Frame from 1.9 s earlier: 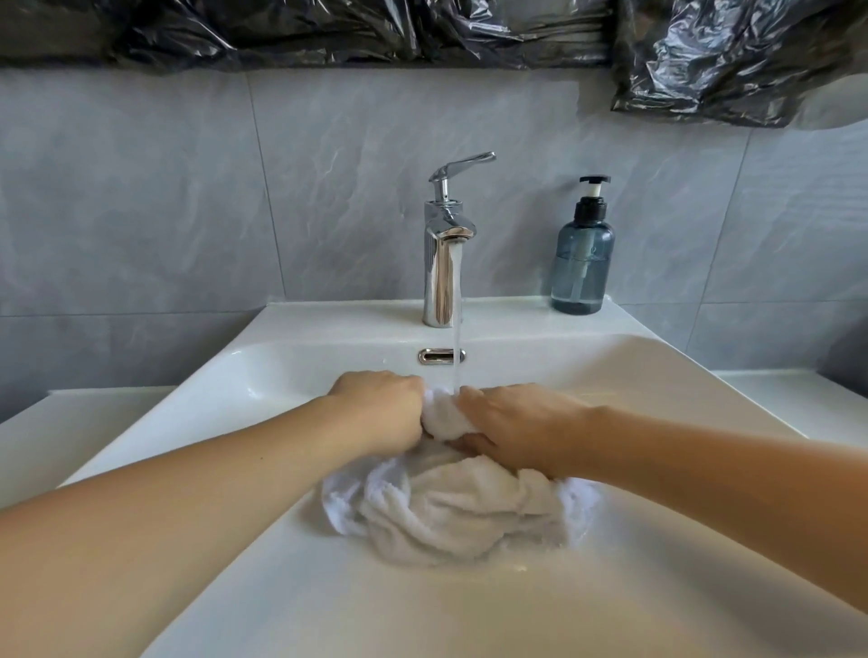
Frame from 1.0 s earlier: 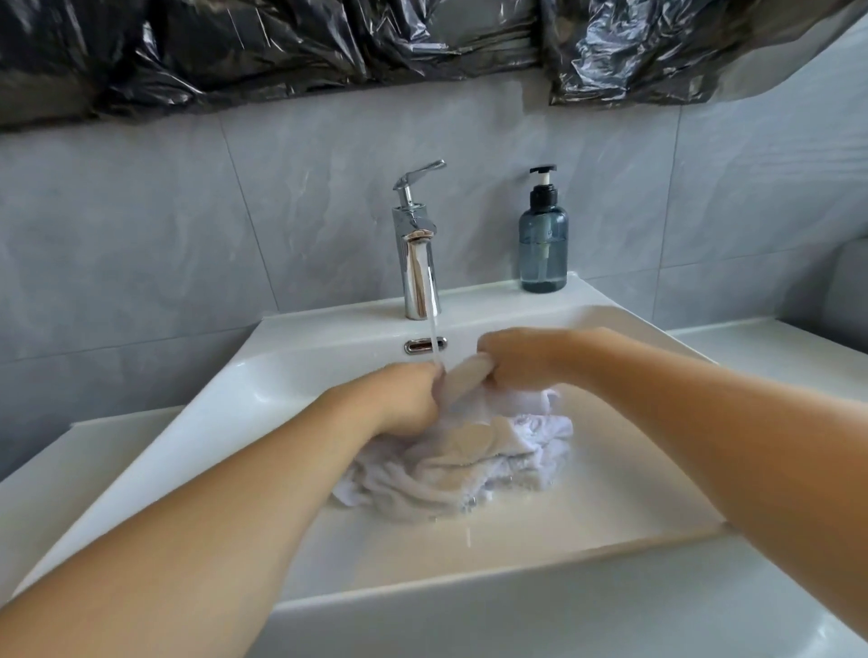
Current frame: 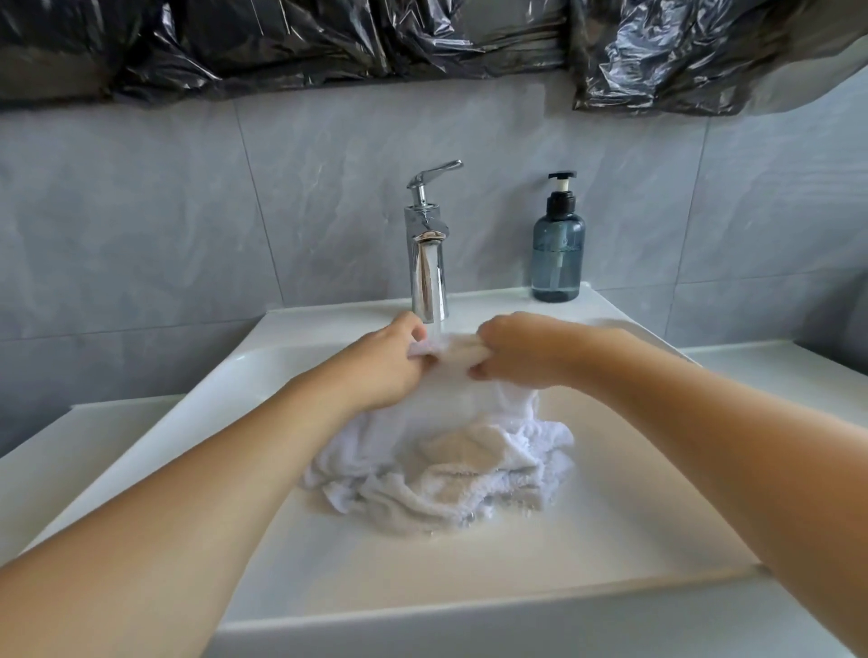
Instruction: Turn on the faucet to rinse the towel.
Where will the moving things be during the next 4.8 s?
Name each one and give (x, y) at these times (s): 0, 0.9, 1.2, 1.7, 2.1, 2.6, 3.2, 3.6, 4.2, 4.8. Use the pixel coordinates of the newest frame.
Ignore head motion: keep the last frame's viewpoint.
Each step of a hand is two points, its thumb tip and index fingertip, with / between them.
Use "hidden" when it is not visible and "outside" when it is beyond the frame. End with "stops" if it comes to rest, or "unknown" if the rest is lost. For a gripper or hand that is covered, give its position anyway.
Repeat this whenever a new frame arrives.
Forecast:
white towel with orange lettering: (445, 445) (488, 438) (484, 407) (504, 429) (495, 436) (472, 433) (466, 453) (469, 457) (459, 443) (470, 464)
left hand: (438, 353)/(424, 345) (431, 442)/(418, 438) (380, 313)/(381, 318) (450, 407)/(429, 419) (432, 387)/(425, 375) (430, 398)/(426, 408) (421, 392)/(413, 396) (432, 418)/(413, 429) (381, 334)/(393, 337) (456, 478)/(424, 460)
right hand: (468, 370)/(489, 357) (494, 357)/(482, 364) (513, 342)/(522, 352) (497, 359)/(525, 370) (479, 401)/(460, 404) (491, 401)/(492, 407) (452, 421)/(491, 432) (471, 415)/(467, 408) (472, 396)/(456, 383) (467, 448)/(469, 425)

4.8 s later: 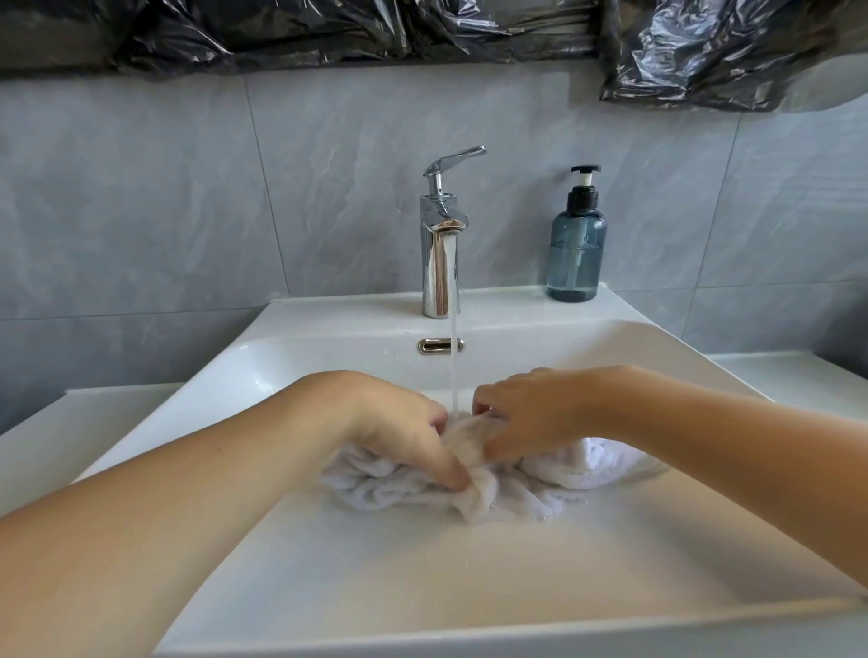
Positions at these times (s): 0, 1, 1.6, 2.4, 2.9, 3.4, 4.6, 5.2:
white towel with orange lettering: (481, 468) (470, 398) (431, 451) (495, 443) (499, 444) (465, 441) (447, 441) (437, 424)
left hand: (467, 482)/(433, 462) (435, 388)/(436, 383) (462, 402)/(440, 411) (416, 403)/(427, 414) (466, 437)/(451, 426) (464, 396)/(446, 386) (415, 394)/(436, 378) (431, 367)/(411, 348)
right hand: (479, 451)/(480, 427) (467, 415)/(493, 394) (476, 406)/(473, 392) (460, 407)/(459, 410) (495, 385)/(492, 385) (500, 395)/(499, 405) (500, 427)/(514, 413) (474, 392)/(475, 352)

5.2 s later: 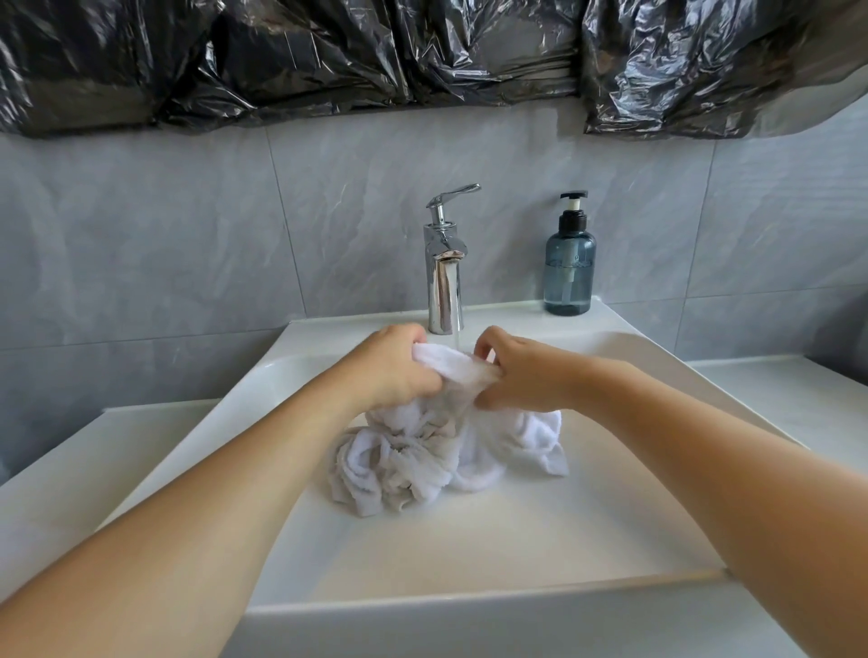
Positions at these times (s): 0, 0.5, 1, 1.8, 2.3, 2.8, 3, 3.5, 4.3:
white towel with orange lettering: (445, 431) (447, 431) (446, 430) (454, 417) (446, 454) (481, 459) (460, 467) (486, 420) (511, 450)
left hand: (438, 380)/(420, 363) (448, 391)/(429, 395) (463, 383)/(456, 365) (442, 358)/(445, 332) (479, 441)/(470, 397) (483, 414)/(481, 405) (444, 407)/(442, 402) (466, 419)/(464, 396) (488, 458)/(489, 403)
right hand: (477, 402)/(477, 365) (487, 405)/(490, 358) (491, 380)/(494, 357) (493, 348)/(509, 348) (464, 472)/(477, 447) (503, 424)/(515, 431) (469, 431)/(482, 439) (528, 448)/(542, 420) (521, 488)/(546, 485)

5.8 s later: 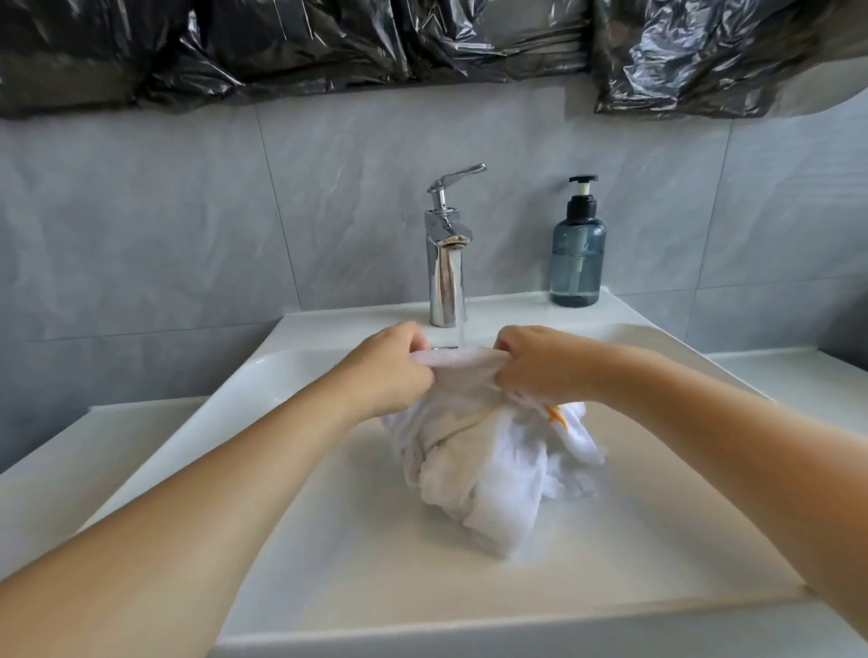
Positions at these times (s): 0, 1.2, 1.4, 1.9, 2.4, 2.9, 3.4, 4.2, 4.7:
white towel with orange lettering: (486, 441) (502, 431) (491, 421) (493, 419) (490, 419) (485, 413) (480, 422) (472, 417) (455, 419)
left hand: (427, 370)/(425, 360) (443, 368)/(434, 365) (428, 314)/(432, 308) (437, 314)/(451, 304) (415, 303)/(427, 299) (399, 293)/(392, 285) (441, 349)/(425, 353) (392, 303)/(398, 306) (366, 320)/(340, 299)
right hand: (513, 371)/(505, 369) (487, 337)/(490, 342) (464, 318)/(481, 326) (466, 302)/(483, 306) (457, 330)/(508, 330) (479, 353)/(473, 351) (470, 333)/(476, 342) (457, 338)/(487, 351) (472, 335)/(455, 330)

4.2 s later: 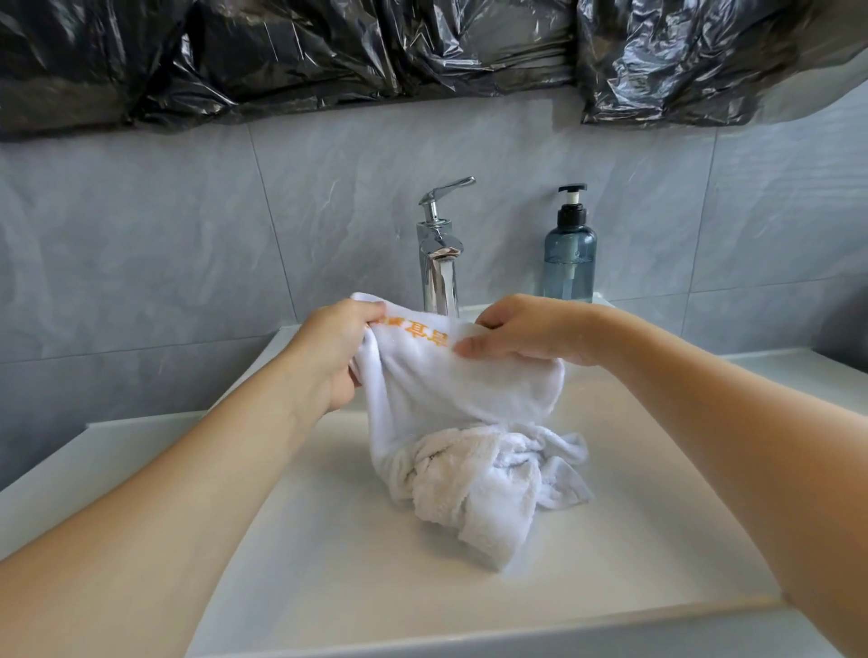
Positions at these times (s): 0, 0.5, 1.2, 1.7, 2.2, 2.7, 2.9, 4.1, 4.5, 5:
white towel with orange lettering: (468, 427) (451, 429) (446, 425) (451, 423) (465, 422) (477, 422) (481, 422) (496, 424) (492, 428) (489, 428)
left hand: (386, 315)/(392, 318) (361, 332)/(335, 312) (336, 314)/(316, 298) (371, 309)/(340, 295) (409, 324)/(406, 319) (416, 325)/(413, 318) (425, 328)/(421, 323) (448, 363)/(450, 342) (433, 332)/(430, 342) (408, 311)/(409, 318)
right hand: (451, 349)/(481, 361) (466, 345)/(449, 341) (442, 331)/(422, 336) (447, 355)/(433, 314) (516, 290)/(484, 294) (481, 301)/(514, 323) (511, 281)/(496, 278) (512, 283)/(512, 299) (479, 352)/(475, 312) (477, 326)/(464, 338)

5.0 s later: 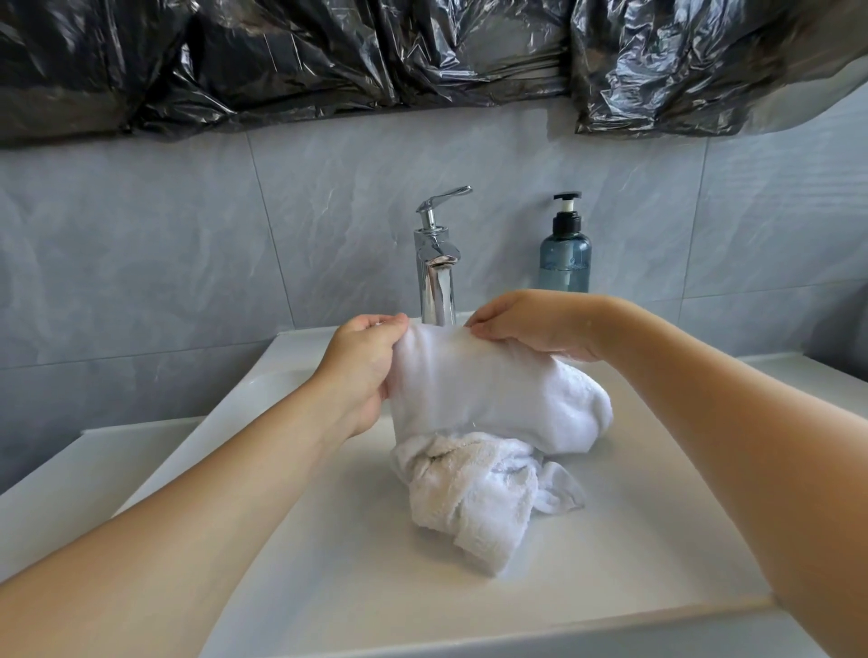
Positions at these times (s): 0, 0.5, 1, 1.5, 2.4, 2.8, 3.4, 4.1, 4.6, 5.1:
white towel with orange lettering: (486, 434) (486, 423) (482, 426) (466, 427) (464, 428) (456, 426) (444, 425) (443, 422) (451, 430) (466, 429)
left hand: (406, 318)/(407, 325) (423, 325)/(420, 322) (409, 310)/(417, 310) (371, 294)/(377, 295) (405, 309)/(395, 318) (384, 295)/(374, 304) (337, 282)/(326, 298) (336, 280)/(322, 300) (399, 303)/(400, 317) (424, 326)/(426, 334)
right hand: (474, 333)/(461, 344) (478, 285)/(469, 307) (457, 310)/(476, 337) (454, 343)/(463, 356) (467, 327)/(478, 348) (457, 344)/(473, 367) (457, 343)/(460, 360) (424, 365)/(441, 325) (483, 348)/(477, 356) (476, 342)/(481, 339)

